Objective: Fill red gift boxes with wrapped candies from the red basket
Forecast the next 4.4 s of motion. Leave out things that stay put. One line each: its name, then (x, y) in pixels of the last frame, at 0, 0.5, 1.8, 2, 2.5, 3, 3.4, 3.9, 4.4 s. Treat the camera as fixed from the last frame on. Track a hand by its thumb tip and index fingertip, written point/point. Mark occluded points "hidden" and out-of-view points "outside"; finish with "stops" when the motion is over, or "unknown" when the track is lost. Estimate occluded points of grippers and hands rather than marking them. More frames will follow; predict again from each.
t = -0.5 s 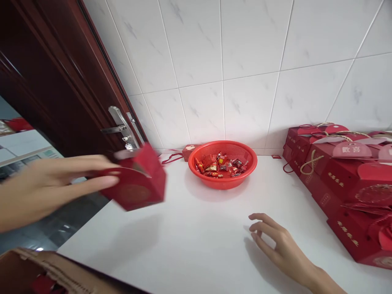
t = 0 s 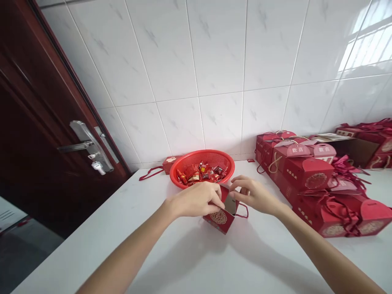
red gift box with cord handles: (222, 211) (213, 220) (208, 214) stops
red wrapped candy with white label: hidden hidden hidden hidden hidden (209, 174) (209, 167) (213, 162) (212, 167)
left hand: (221, 211)/(220, 219) (213, 226)/(218, 210) (200, 217)/(201, 203) (196, 199)/(197, 188) (204, 194)/(204, 187) (206, 180)/(210, 175) (209, 171)/(210, 163) (207, 166)/(208, 161) (209, 169)/(211, 165)
right hand: (231, 193)/(231, 197) (233, 211)/(220, 209) (222, 213)/(222, 197) (224, 192)/(227, 191) (214, 161)/(214, 165) (213, 168)/(213, 170) (212, 167)/(213, 170) (214, 164)/(215, 166) (212, 170)/(213, 170)

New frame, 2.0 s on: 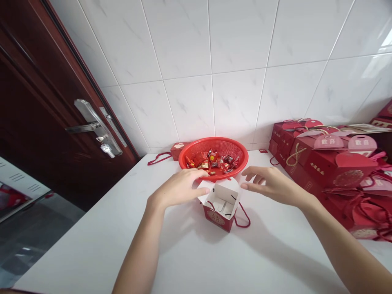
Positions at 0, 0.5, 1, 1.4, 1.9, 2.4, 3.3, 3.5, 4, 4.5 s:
red wrapped candy with white label: hidden hidden (220, 163) (221, 156) (225, 151) (224, 155) (224, 194) (225, 207) stops
left hand: (209, 189)/(209, 178) (214, 183)/(213, 176) (216, 169)/(220, 164) (220, 159)/(221, 152) (218, 155)/(219, 149) (221, 157)/(222, 154) (205, 181)/(207, 175) (208, 177)/(205, 173) (204, 180)/(207, 174) (224, 157)/(222, 158)
right hand: (241, 184)/(242, 183) (227, 150)/(227, 154) (224, 157)/(224, 158) (224, 156)/(225, 159) (226, 153)/(227, 155) (224, 159)/(225, 159) (229, 190)/(227, 188) (228, 183)/(224, 181) (234, 177)/(228, 173) (242, 158)/(238, 158)

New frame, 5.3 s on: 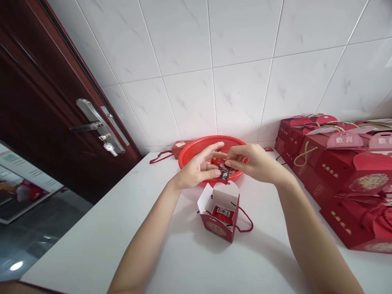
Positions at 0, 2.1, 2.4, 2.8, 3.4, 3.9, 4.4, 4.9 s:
red gift box with cord handles: (220, 214) (211, 219) (212, 220) (218, 219) (219, 215) (237, 210) (238, 222) (229, 209)
left hand: (223, 172)/(225, 143) (214, 221)/(206, 200) (218, 222)/(214, 204) (223, 223)/(215, 202) (227, 217)/(216, 198) (232, 192)/(237, 175) (227, 188)/(228, 185) (239, 191)/(242, 178)
right hand: (228, 161)/(231, 169) (224, 214)/(224, 210) (222, 218)/(227, 215) (238, 217)/(242, 218) (241, 192)/(246, 197) (239, 196)/(241, 191) (233, 211)/(238, 206) (235, 185)/(239, 190)

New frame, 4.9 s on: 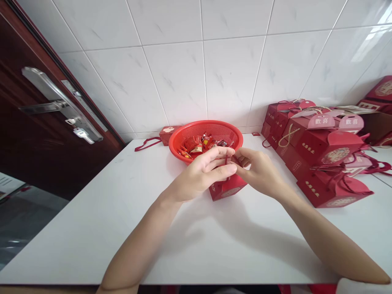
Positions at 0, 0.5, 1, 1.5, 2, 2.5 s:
red gift box with cord handles: (227, 183) (231, 184) (247, 176) (270, 174) hidden hidden
left hand: (236, 165)/(238, 154) (247, 179)/(239, 152) (242, 176)/(235, 162) (250, 176)/(240, 145) (218, 155)/(218, 153) (218, 156)/(217, 159)
right hand: (229, 163)/(233, 168) (234, 161)/(234, 167) (239, 151)/(245, 161) (289, 126)/(294, 137) unknown

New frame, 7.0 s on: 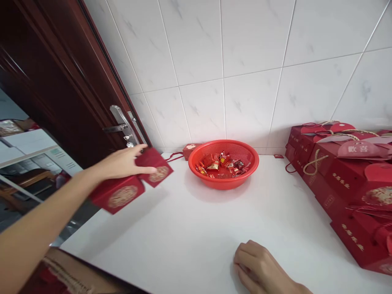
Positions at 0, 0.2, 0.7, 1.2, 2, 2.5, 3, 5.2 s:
red gift box with rounded flaps: (118, 190) (149, 184) (227, 193) (229, 202) (219, 211) (219, 210) (216, 212) (221, 208)
red gift box with gold emblem: (154, 167) (175, 182) stops
left hand: (160, 170)/(150, 146) (177, 162)/(172, 147) (228, 173)/(244, 165) (230, 194)/(241, 183) (222, 199)/(236, 180) (211, 199)/(229, 184) (201, 218)/(211, 191) (230, 181)/(241, 177)
right hand: (241, 262)/(241, 277) (241, 261)/(240, 275) (254, 185)/(247, 180) (237, 199)/(238, 186) (223, 210)/(222, 206) (227, 215)/(228, 197) (230, 217)/(237, 202) (233, 152)/(233, 154)

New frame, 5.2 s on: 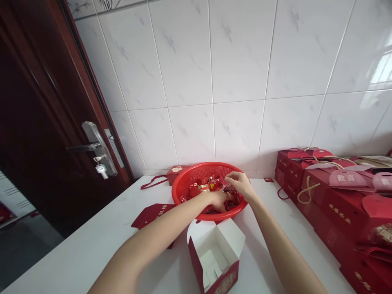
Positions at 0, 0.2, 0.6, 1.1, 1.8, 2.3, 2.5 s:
small red and white wrapped candy: hidden hidden (223, 183) (224, 182) (224, 178) (236, 172) (234, 172)
left hand: (223, 215)/(235, 208) (224, 210)/(230, 207) (220, 182)/(221, 181) (222, 181)/(225, 179) (223, 182)/(224, 172) (233, 212)/(236, 209) (228, 214)/(233, 212)
right hand: (225, 179)/(225, 181) (227, 179)/(226, 180) (226, 180)/(225, 178) (225, 182)/(225, 182) (226, 182)/(227, 180) (232, 171)/(235, 174) (230, 173)/(232, 175)

